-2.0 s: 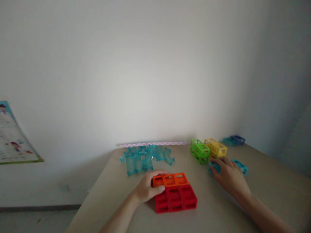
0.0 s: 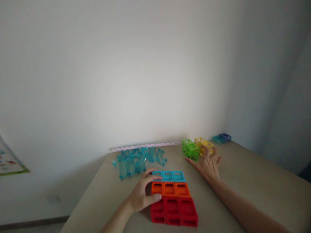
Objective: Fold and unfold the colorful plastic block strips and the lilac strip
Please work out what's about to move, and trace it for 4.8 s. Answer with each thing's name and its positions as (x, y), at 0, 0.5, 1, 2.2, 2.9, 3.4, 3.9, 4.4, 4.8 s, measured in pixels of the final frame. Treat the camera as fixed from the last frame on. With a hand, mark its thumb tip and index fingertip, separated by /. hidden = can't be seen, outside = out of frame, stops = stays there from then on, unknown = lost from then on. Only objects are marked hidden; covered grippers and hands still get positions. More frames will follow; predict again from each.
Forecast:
red plastic block strip: (174, 211) (176, 213) (176, 216) (182, 225) stops
orange plastic block strip: (170, 189) (172, 191) (173, 196) (180, 207) stops
light blue plastic block strip: (168, 176) (169, 177) (171, 180) (175, 189) stops
green plastic block strip: (190, 150) (192, 148) (189, 146) (163, 170) (160, 168) (153, 164) (152, 159) (147, 159) (143, 160)
yellow plastic block strip: (204, 146) (203, 145) (201, 144) (173, 155) (174, 157) (177, 164) (175, 164) (173, 172) (169, 172)
left hand: (161, 199)/(162, 180) (162, 202)/(164, 181) (162, 208)/(165, 184) (160, 184)/(154, 165) (154, 175)/(150, 169) (148, 169)/(145, 165) (148, 171)/(145, 163) unknown
right hand: (188, 156)/(204, 144) (194, 150)/(209, 139) (196, 149)/(201, 143) (175, 166)/(181, 165) (176, 165)/(182, 168) (184, 157)/(185, 157) (177, 159)/(178, 152) (174, 173)/(174, 158) (176, 172)/(172, 158)

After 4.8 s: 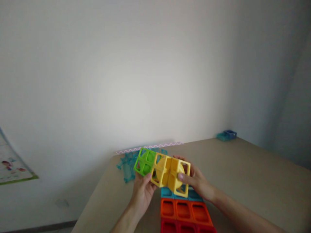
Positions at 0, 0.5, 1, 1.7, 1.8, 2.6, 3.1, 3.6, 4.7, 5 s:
red plastic block strip: (187, 227) (187, 227) (187, 227) (187, 227) (187, 227) (163, 223) (148, 214) (153, 217) stops
orange plastic block strip: (184, 210) (184, 210) (184, 210) (184, 210) (184, 210) (178, 215) (163, 212) (168, 216) stops
light blue plastic block strip: (181, 197) (181, 197) (181, 197) (181, 197) (183, 194) (193, 207) (180, 215) (184, 214) stops
green plastic block strip: (145, 162) (164, 188) (166, 196) (151, 169) (149, 165) (136, 162) (143, 165) (156, 172) (158, 173) (157, 171)
yellow plastic block strip: (171, 174) (149, 212) (147, 216) (144, 190) (143, 186) (118, 161) (125, 160) (139, 162) (140, 164) (141, 160)
left hand: (151, 173)/(146, 161) (147, 184)/(157, 174) (149, 191)/(163, 178) unknown
right hand: (179, 174)/(175, 159) (184, 161)/(180, 164) (180, 167)/(182, 182) (178, 173)/(178, 177) (176, 179)/(175, 182) (183, 197)/(170, 175) (177, 202)/(179, 186) (170, 178)/(165, 167) (172, 177)/(169, 166) (172, 170)/(168, 166)

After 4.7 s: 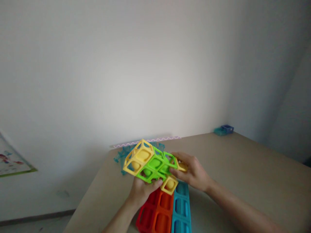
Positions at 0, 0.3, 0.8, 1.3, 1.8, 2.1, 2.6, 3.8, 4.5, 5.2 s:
red plastic block strip: (148, 212) (148, 212) (148, 212) (148, 212) (148, 212) (148, 212) (148, 212) (148, 212) (147, 214) (142, 226)
orange plastic block strip: (165, 208) (165, 208) (165, 208) (165, 208) (165, 208) (165, 208) (165, 208) (165, 208) (159, 190) (154, 214)
light blue plastic block strip: (181, 207) (181, 207) (181, 207) (181, 207) (181, 207) (181, 207) (181, 207) (181, 207) (181, 195) (172, 203)
green plastic block strip: (156, 166) (155, 164) (151, 165) (135, 158) (138, 160) (139, 162) (139, 160) (156, 166) (154, 162) (157, 163)
yellow plastic block strip: (138, 157) (139, 153) (136, 160) (120, 155) (123, 157) (123, 158) (124, 152) (137, 160) (140, 156) (143, 154)
left hand: (162, 179)/(160, 166) (162, 179)/(160, 166) (160, 176)/(158, 167) (148, 164)/(142, 153) (151, 168)/(143, 155) (150, 169)/(144, 157) (148, 171)/(146, 159) (152, 172)/(149, 156) (155, 166)/(155, 158) (157, 165)/(155, 156)
right hand: (170, 170)/(167, 159) (171, 164)/(166, 159) (181, 153)/(180, 150) (188, 159)/(187, 158) (204, 201)/(198, 188) (195, 188)/(186, 181) (176, 175)/(169, 158) (166, 179)/(163, 162) (150, 216)/(149, 204) outside/(156, 226)

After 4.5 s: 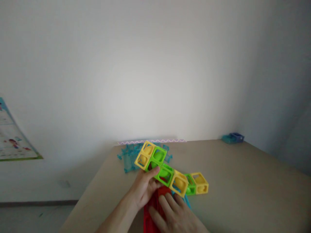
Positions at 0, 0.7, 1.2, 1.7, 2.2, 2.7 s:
red plastic block strip: (150, 217) (144, 229) (184, 214) (182, 212) stops
orange plastic block strip: (163, 193) (157, 217) (196, 213) stops
light blue plastic block strip: (187, 201) (176, 208) (206, 186) (216, 214) stops
green plastic block strip: (159, 163) (161, 164) (157, 162) (153, 160) (123, 148) (148, 160)
yellow plastic block strip: (145, 155) (148, 154) (143, 154) (139, 154) (111, 149) (136, 152)
left hand: (160, 168)/(160, 159) (162, 167)/(160, 157) (159, 165)/(157, 157) (155, 166)/(152, 154) (127, 154)/(129, 149) (147, 167)/(144, 156)
right hand: (151, 218)/(151, 206) outside/(157, 230) outside/(185, 206) (158, 167)/(166, 170) (147, 206)/(150, 186) (155, 169)/(160, 148)

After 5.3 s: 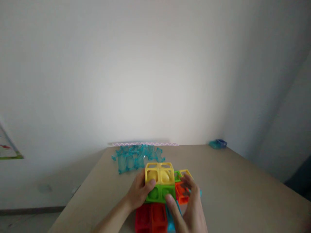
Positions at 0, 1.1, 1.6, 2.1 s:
green plastic block strip: (161, 193) (198, 205) stops
yellow plastic block strip: (160, 174) (166, 210) (172, 219) (177, 226)
left hand: (156, 179)/(160, 172) outside/(178, 205) (159, 232)/(174, 194) (148, 216)/(167, 197)
right hand: (170, 195)/(177, 182) (173, 230)/(165, 211) unknown

